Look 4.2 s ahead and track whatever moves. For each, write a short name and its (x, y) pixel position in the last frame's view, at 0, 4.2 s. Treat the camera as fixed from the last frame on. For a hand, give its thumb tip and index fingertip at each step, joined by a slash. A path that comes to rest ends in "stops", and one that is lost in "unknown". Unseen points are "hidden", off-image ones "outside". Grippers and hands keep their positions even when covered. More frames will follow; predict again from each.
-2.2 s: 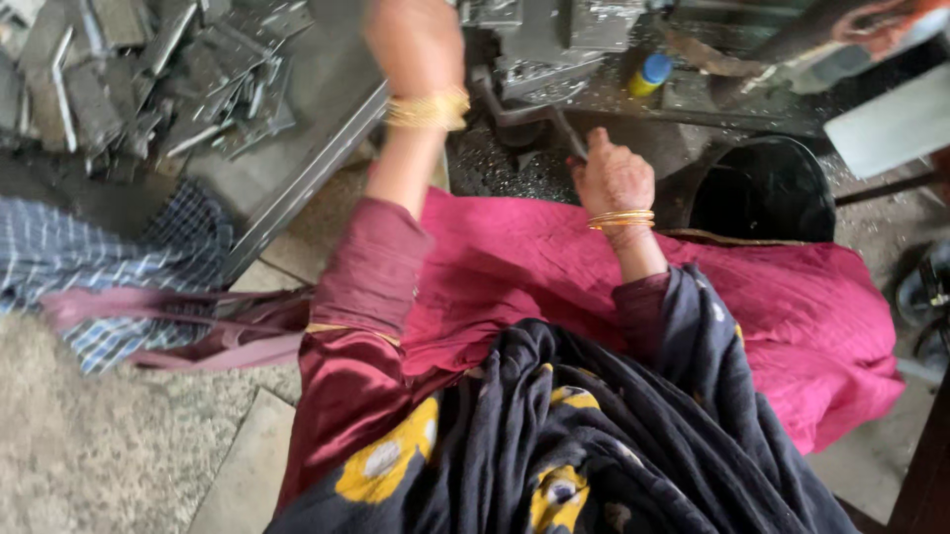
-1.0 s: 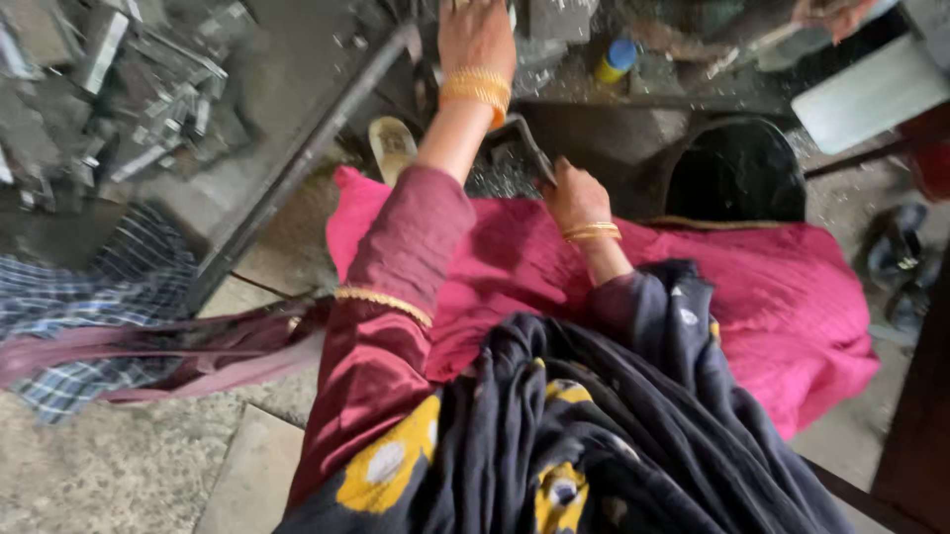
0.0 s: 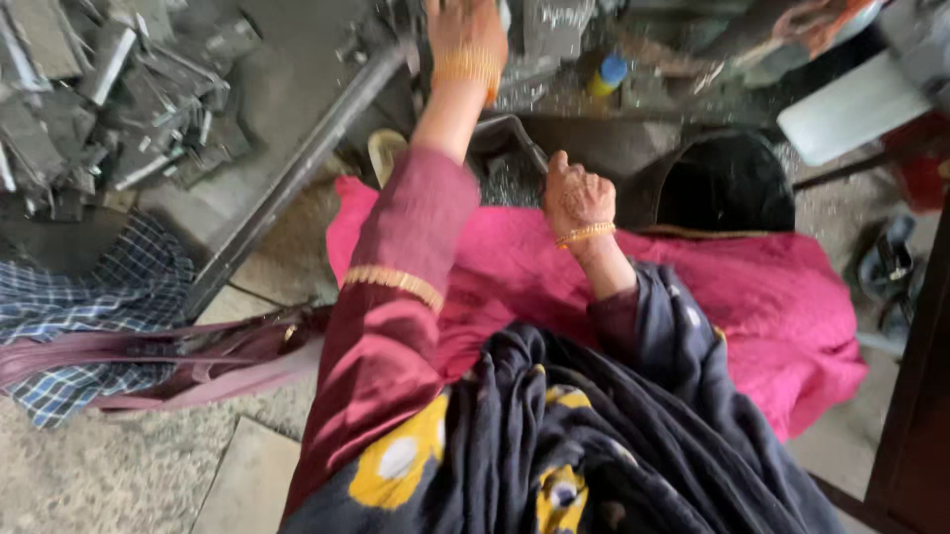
right hand: (553, 178)/(563, 170) (557, 144)/(572, 143)

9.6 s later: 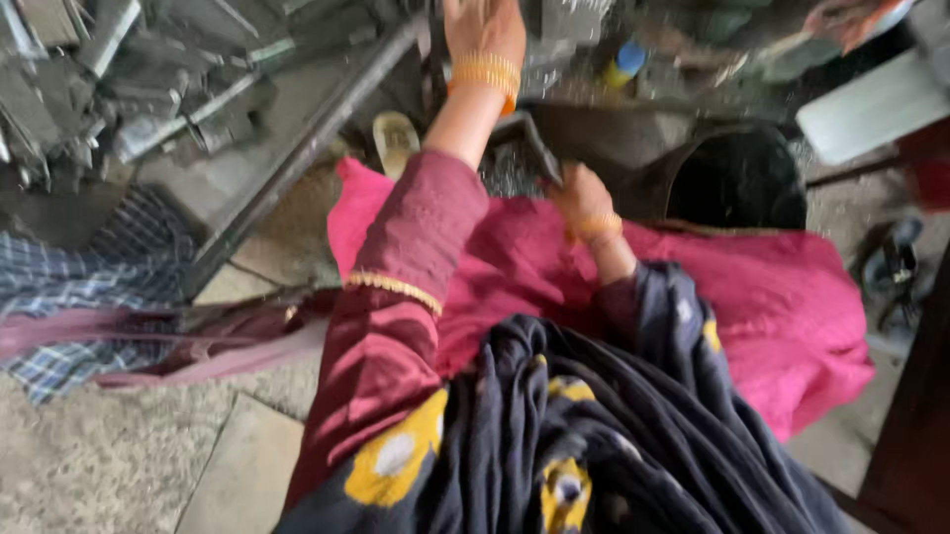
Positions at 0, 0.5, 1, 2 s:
bent metal lever handle: (534, 138) (531, 117) (529, 119) (529, 128)

